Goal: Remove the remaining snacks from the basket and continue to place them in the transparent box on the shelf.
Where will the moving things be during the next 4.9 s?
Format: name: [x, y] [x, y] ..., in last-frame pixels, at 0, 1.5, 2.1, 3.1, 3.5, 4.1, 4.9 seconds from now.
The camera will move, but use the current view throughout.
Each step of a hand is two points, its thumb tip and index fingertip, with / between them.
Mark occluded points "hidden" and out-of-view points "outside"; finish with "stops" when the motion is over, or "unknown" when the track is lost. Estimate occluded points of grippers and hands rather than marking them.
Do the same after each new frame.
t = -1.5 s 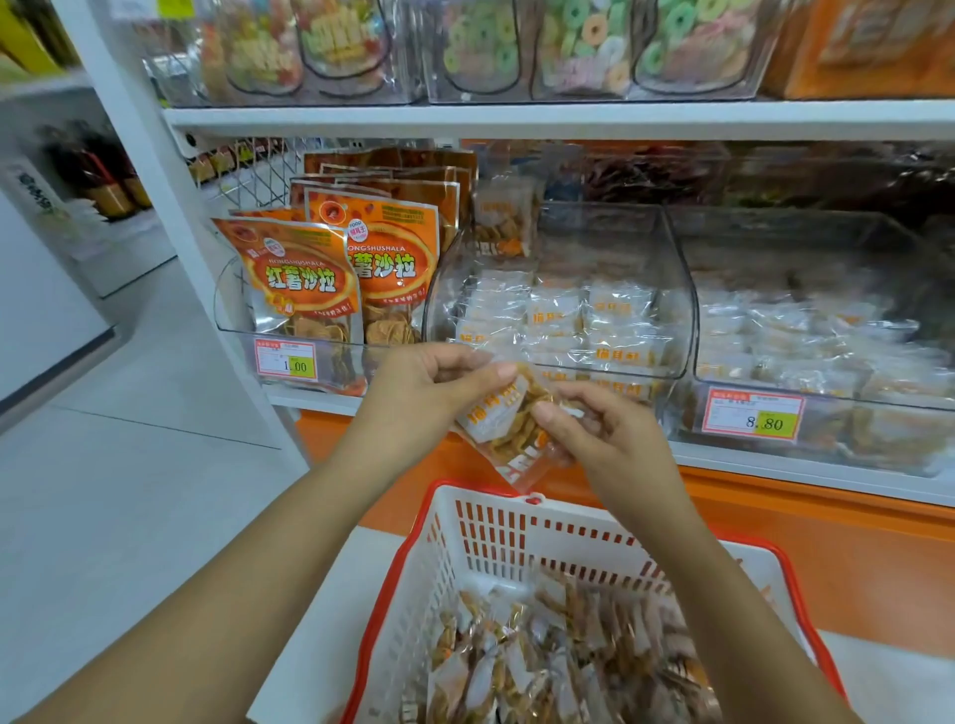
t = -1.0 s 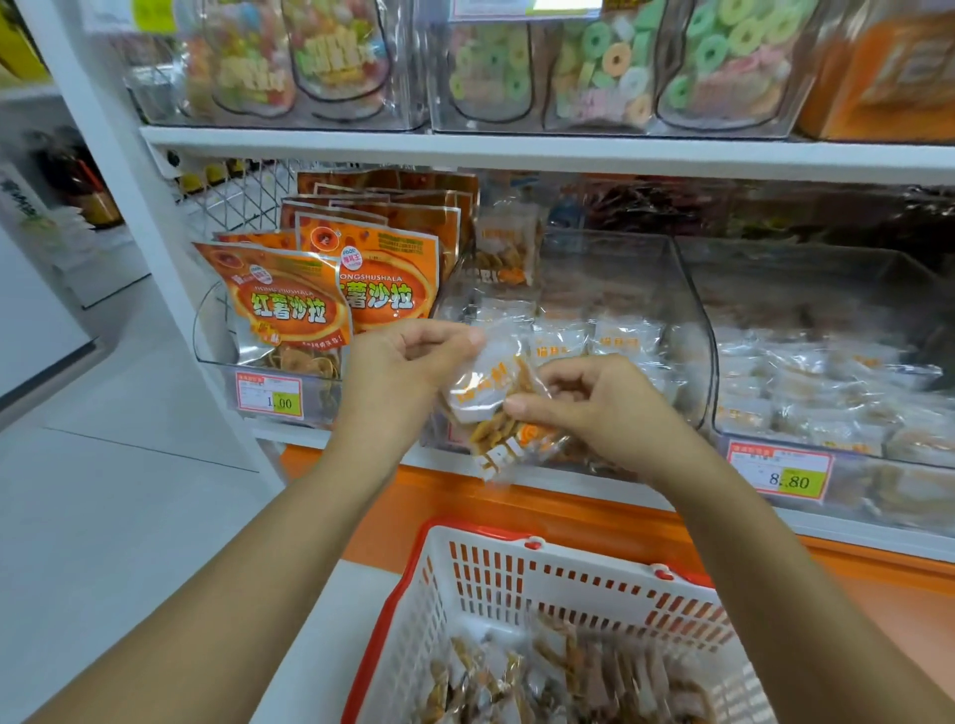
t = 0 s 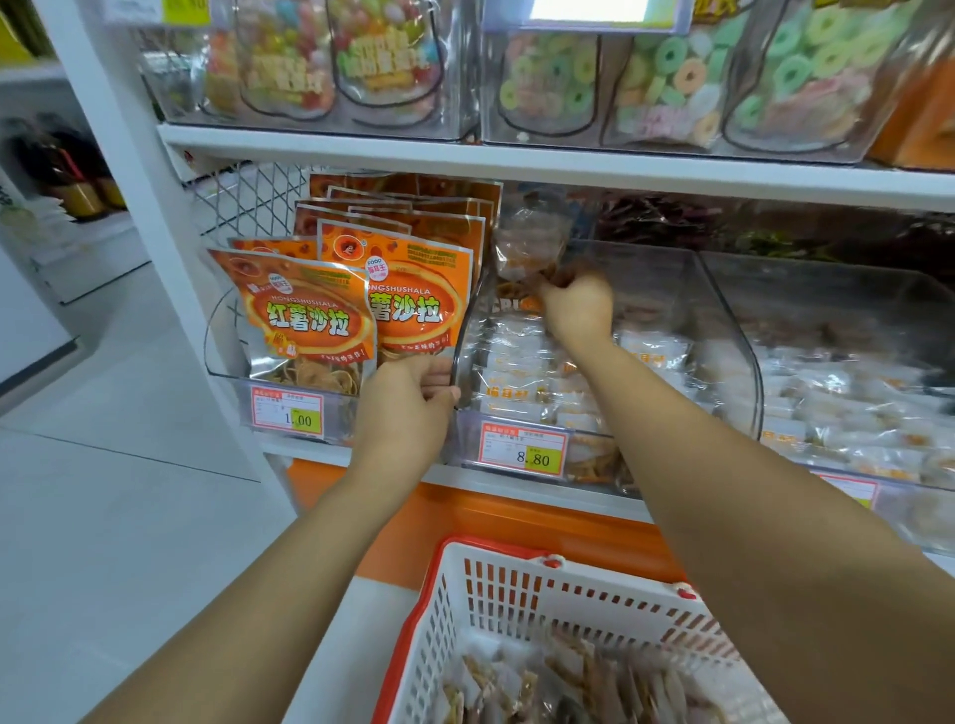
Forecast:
clear snack packet with white and orange label: [528, 261] [540, 286] [540, 286] [540, 286] hidden hidden hidden
clear snack packet with white and orange label: hidden [587, 666] [525, 614] [535, 497] [562, 294] [525, 289] [529, 297]
left hand: [445, 383]/[452, 359] [416, 653]/[412, 668] [484, 518]/[471, 570] [566, 408]/[539, 431] [451, 373]/[456, 368] [459, 380]/[469, 375] [421, 644]/[393, 683]
right hand: [534, 277]/[542, 290] [588, 671]/[590, 672] [566, 663]/[568, 666] [565, 527]/[556, 490] [574, 313]/[582, 320] [532, 299]/[568, 303] [477, 669]/[492, 666]

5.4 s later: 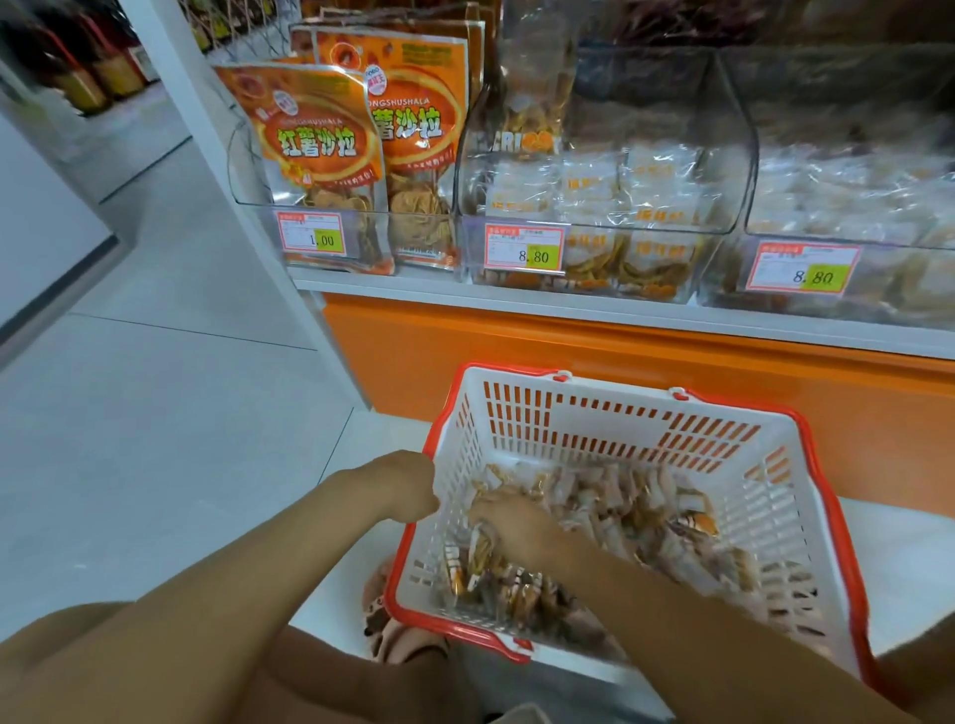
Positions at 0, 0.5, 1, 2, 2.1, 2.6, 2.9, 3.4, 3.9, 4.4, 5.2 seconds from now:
clear snack packet with white and orange label: [489, 508] [526, 421] [609, 313] [531, 100] [531, 102] [528, 114] stops
clear snack packet with white and orange label: [454, 572] [454, 572] [454, 572] [454, 572] [454, 572] [454, 572] [454, 572] [454, 572] [469, 542] [535, 375] [555, 193]
left hand: [432, 493]/[413, 506] [505, 380]/[479, 426] [579, 236]/[540, 314] [469, 190]/[472, 201] [470, 192]/[472, 200] [454, 194]/[447, 237] [443, 409]/[414, 437] [410, 496]/[409, 497] [442, 512]/[408, 502] [516, 296]/[496, 355] [495, 120]/[485, 211]
right hand: [494, 524]/[477, 518] [546, 391]/[561, 435] [659, 281]/[617, 341] [525, 99]/[539, 119] [522, 102]/[551, 114] [524, 143]/[547, 148] [487, 376]/[495, 366] [488, 559]/[452, 535] [466, 550]/[463, 527] [521, 333]/[529, 313] [608, 128]/[604, 201]

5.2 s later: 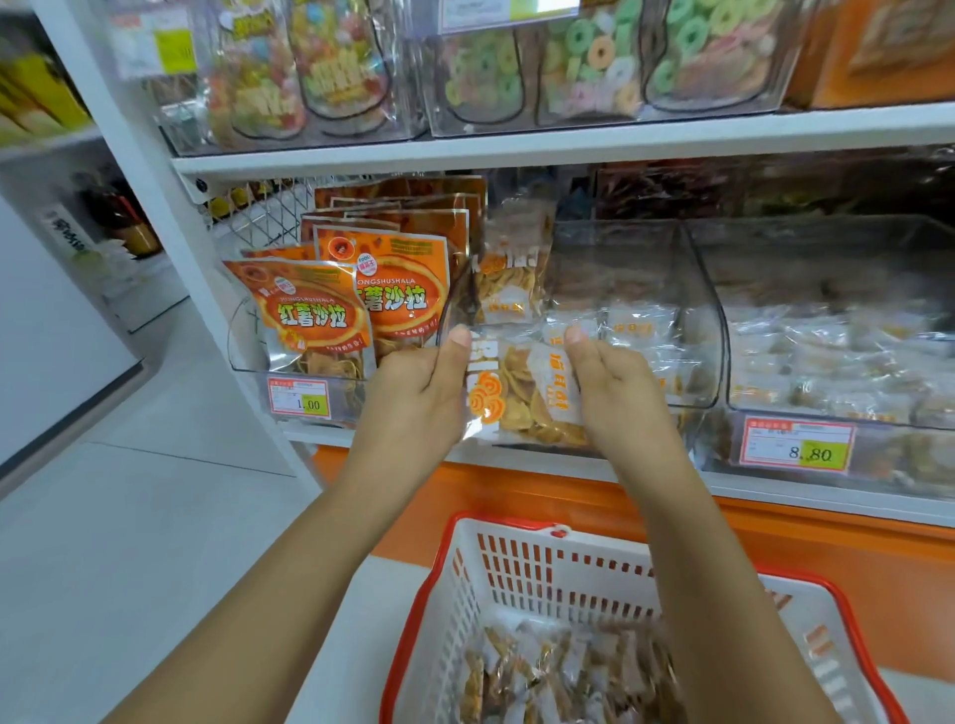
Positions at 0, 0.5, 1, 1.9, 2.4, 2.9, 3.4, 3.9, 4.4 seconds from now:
clear snack packet with white and orange label: [521, 388] [509, 318] [502, 300] stops
clear snack packet with white and orange label: hidden hidden hidden hidden [483, 690] [480, 702] [495, 660] [567, 515] [621, 479]
left hand: [460, 324]/[450, 409] [446, 324]/[465, 318] [439, 364]/[453, 350] [436, 427]/[433, 465] unknown
right hand: [572, 321]/[574, 387] [514, 314]/[515, 339] [495, 292]/[515, 288] [495, 423]/[532, 452] [498, 680]/[475, 656] [484, 672]/[477, 671] [485, 596]/[501, 617] [613, 474]/[591, 501] [711, 445]/[651, 502]

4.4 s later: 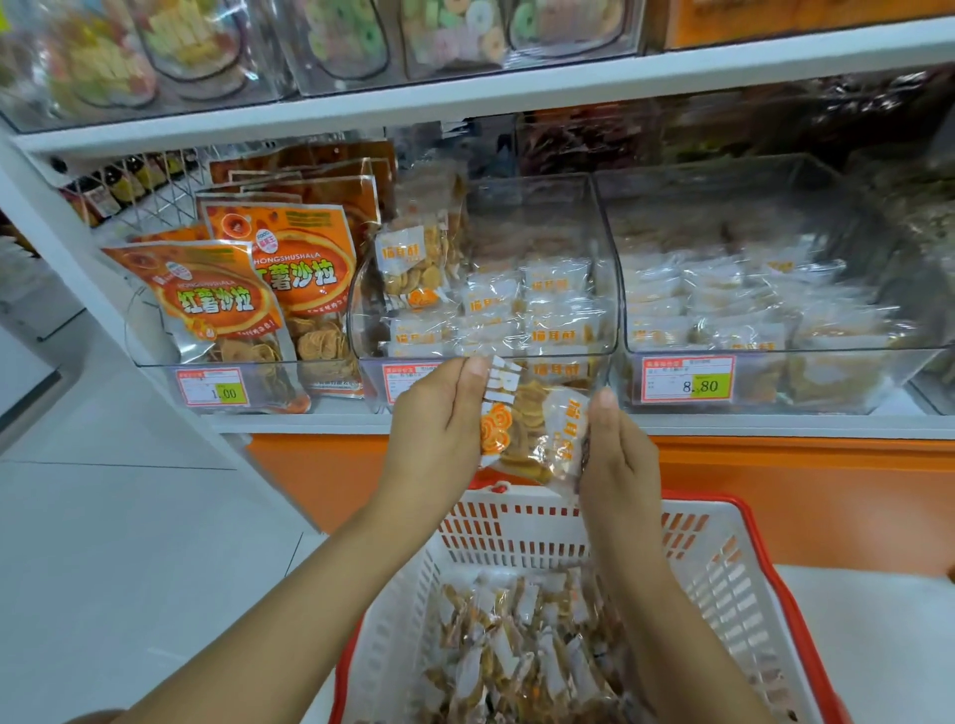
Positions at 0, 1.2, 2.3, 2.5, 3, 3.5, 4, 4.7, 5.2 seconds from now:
clear snack packet with white and orange label: [531, 427] [410, 267] [409, 276] stops
clear snack packet with white and orange label: hidden hidden hidden hidden [454, 615] [447, 551] [485, 473] [456, 406] [455, 403]
left hand: [481, 352]/[476, 415] [354, 332]/[364, 317] [375, 540]/[348, 579] [356, 619]/[335, 640] [348, 616]/[344, 632] [413, 560]/[370, 604] [466, 500]/[487, 522] [423, 351]/[421, 366] [424, 303]/[396, 352]
right hand: [602, 386]/[559, 445] [405, 269]/[429, 262] [445, 507]/[466, 510] [472, 587]/[463, 564] [468, 613]/[462, 612] [478, 506]/[472, 517] [539, 448]/[534, 460] [475, 451]/[503, 414] [432, 399]/[462, 407]

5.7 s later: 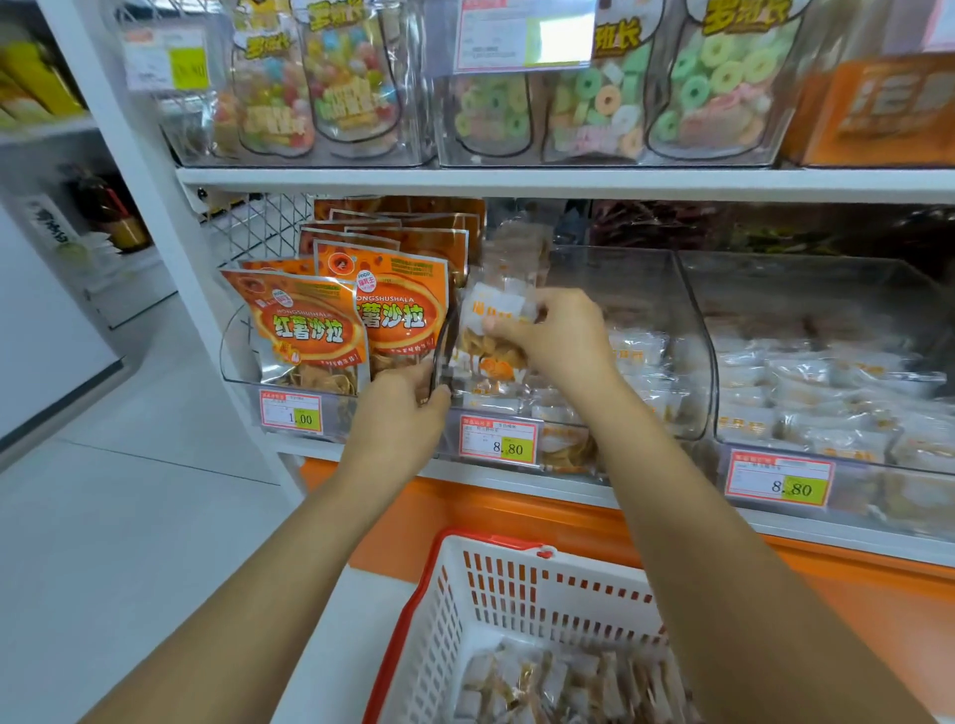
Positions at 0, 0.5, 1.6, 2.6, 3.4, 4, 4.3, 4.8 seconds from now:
clear snack packet with white and orange label: [494, 339] [483, 360] [488, 357] [488, 357] [488, 357] [488, 357] [488, 357] hidden
clear snack packet with white and orange label: hidden hidden outside [530, 572] [551, 626] [584, 503] [584, 412] [549, 353]
left hand: [440, 381]/[445, 355] [449, 394]/[441, 346] [405, 691]/[375, 715] [512, 634]/[506, 632] [517, 674]/[503, 662] [531, 459]/[521, 469] [551, 365]/[543, 362] [482, 345]/[490, 314]
right hand: [482, 318]/[525, 338] [477, 328]/[527, 335] outside [577, 565]/[588, 581] [626, 563]/[618, 561] [642, 532]/[630, 532] [596, 438]/[643, 448] [554, 371]/[558, 365]

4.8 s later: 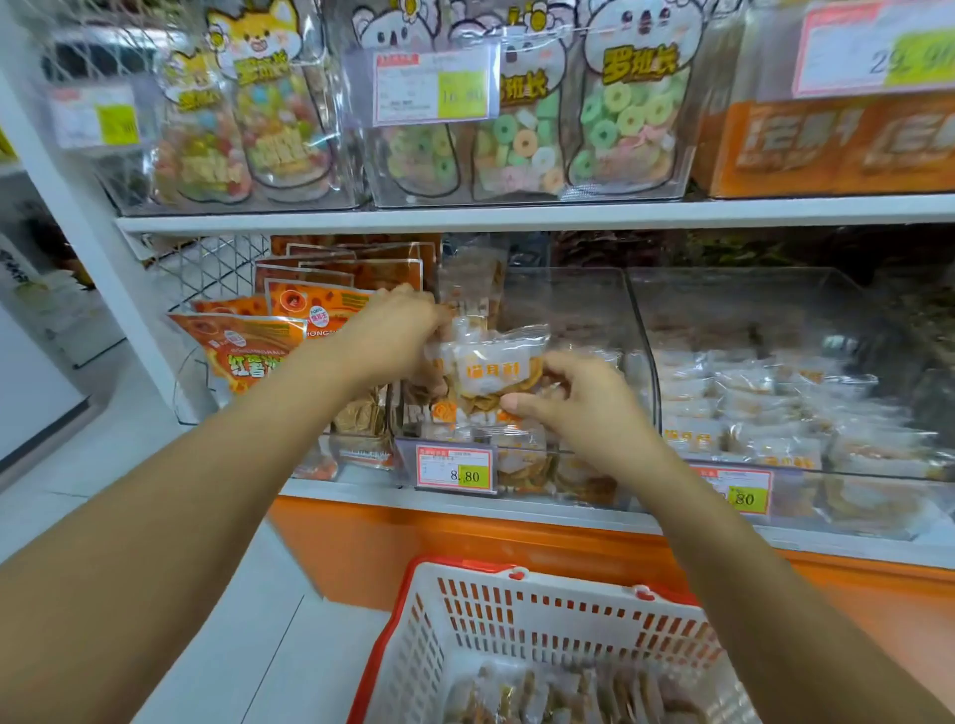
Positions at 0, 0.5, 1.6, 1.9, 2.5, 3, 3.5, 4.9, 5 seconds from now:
clear snack packet with white and orange label: [497, 381] [433, 400] [425, 413] [425, 413] [425, 413] [425, 413] hidden hidden hidden
clear snack packet with white and orange label: hidden hidden hidden outside [489, 651] [539, 540] [528, 439] [537, 269] [535, 268]
left hand: [436, 374]/[442, 343] [453, 354]/[453, 342] [366, 651]/[351, 667] outside [462, 683]/[441, 682] [496, 598]/[495, 590] [481, 431]/[491, 428] [451, 345]/[436, 384] [450, 352]/[439, 387]
right hand: [501, 399]/[505, 392] [434, 414]/[462, 419] [490, 695]/[483, 661] outside [520, 617]/[509, 649] [593, 520]/[578, 554] [563, 467]/[595, 367] [543, 288]/[547, 289] [546, 288]/[548, 290]

